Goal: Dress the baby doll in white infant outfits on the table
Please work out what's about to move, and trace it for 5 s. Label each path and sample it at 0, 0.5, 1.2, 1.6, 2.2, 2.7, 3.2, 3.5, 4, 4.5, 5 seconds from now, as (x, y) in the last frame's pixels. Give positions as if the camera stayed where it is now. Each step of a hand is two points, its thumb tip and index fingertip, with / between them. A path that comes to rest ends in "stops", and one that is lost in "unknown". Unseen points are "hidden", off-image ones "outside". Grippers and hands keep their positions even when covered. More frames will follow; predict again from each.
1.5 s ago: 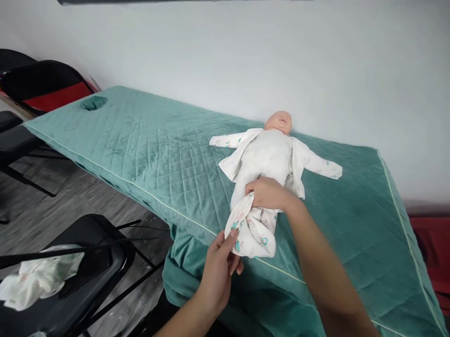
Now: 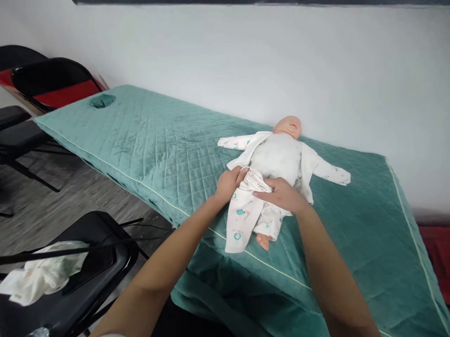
white patterned baby pants: (252, 210) (253, 199) (263, 193) (260, 189) (260, 190) (259, 191) (259, 193) (264, 191) stops
left hand: (247, 170)/(242, 180) (258, 158)/(250, 161) (252, 157)/(248, 167) (249, 154)/(244, 165) (248, 156)/(249, 157) (250, 155)/(251, 154) (247, 158)/(246, 159) stops
right hand: (254, 193)/(259, 196) (261, 178)/(261, 181) (291, 169)/(291, 165) (280, 158)/(277, 155) (288, 164)/(289, 167) (290, 180)/(293, 183) (290, 182)/(296, 188) (302, 166)/(307, 172) (297, 167)/(301, 173) stops

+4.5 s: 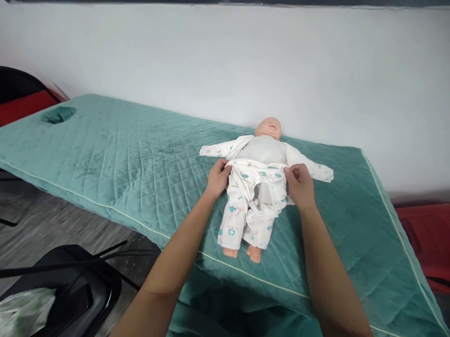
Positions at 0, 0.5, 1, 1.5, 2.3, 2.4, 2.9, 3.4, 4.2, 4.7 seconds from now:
left hand: (230, 166)/(230, 167) (231, 166)/(230, 167) (227, 160)/(232, 168) (234, 172)/(235, 168) (234, 168)/(237, 169) (235, 172)/(237, 169) (228, 166)/(226, 168) (218, 165)/(208, 166) (204, 172)/(205, 168) (218, 175)/(222, 171)
right hand: (285, 168)/(289, 173) (284, 169)/(286, 173) (284, 171)/(286, 174) (284, 178)/(284, 177) (280, 186)/(282, 180) (280, 187)/(282, 180) (289, 180)/(294, 181) (309, 175)/(311, 177) (315, 182)/(318, 183) (288, 180)/(286, 175)

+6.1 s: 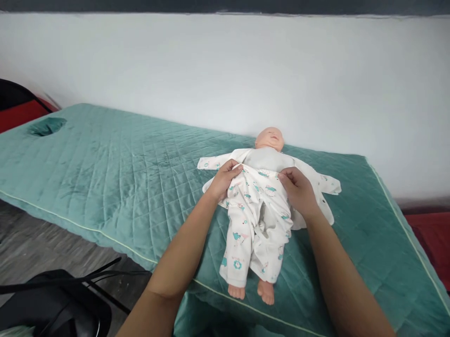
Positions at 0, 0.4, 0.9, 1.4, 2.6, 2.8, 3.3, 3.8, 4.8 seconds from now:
left hand: (244, 167)/(237, 171) (241, 169)/(234, 173) (242, 170)/(236, 177) (244, 179)/(241, 179) (238, 169)/(231, 172) (238, 169)/(232, 172) (241, 175)/(236, 176) (235, 192)/(239, 181) (234, 185)/(241, 184)
right hand: (279, 175)/(279, 179) (286, 176)/(285, 180) (287, 190)/(289, 191) (287, 195)/(289, 193) (288, 193)/(289, 189) (291, 186)/(294, 182) (287, 188)/(290, 186) (286, 199)/(288, 190) (286, 197)/(286, 196)

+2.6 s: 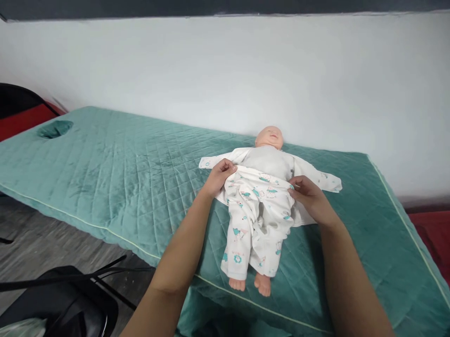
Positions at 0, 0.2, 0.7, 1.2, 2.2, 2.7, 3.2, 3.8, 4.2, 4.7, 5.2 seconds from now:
white patterned baby pants: (258, 217) (258, 215) (260, 219) (260, 220) (259, 220) (263, 222) (266, 226) (270, 225) (266, 225) stops
left hand: (238, 168)/(232, 171) (239, 168)/(233, 171) (242, 174)/(237, 175) (236, 191)/(240, 179) (235, 184)/(242, 183) (241, 185)/(241, 179) (242, 185)/(243, 180) (242, 185)/(245, 183) (240, 182)/(244, 183) (237, 173)/(240, 169) (250, 169)/(249, 170)
right hand: (288, 191)/(289, 188) (291, 184)/(294, 180) (287, 186)/(291, 184) (286, 197)/(288, 189) (286, 196)/(286, 194) (286, 191)/(282, 183) (288, 190)/(286, 182) (296, 188)/(295, 186) (293, 187)/(292, 188) (293, 180)/(284, 182) (287, 181)/(289, 182)

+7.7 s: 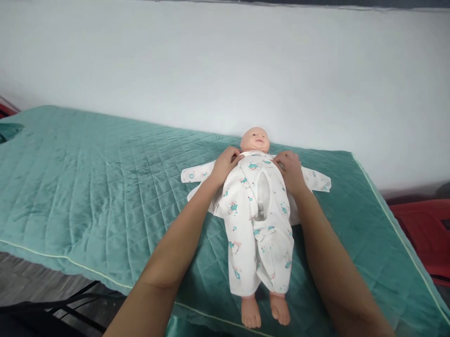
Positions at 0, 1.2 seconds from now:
left hand: (243, 156)/(240, 159) (239, 166)/(245, 157)
right hand: (272, 161)/(274, 168) (275, 165)/(265, 158)

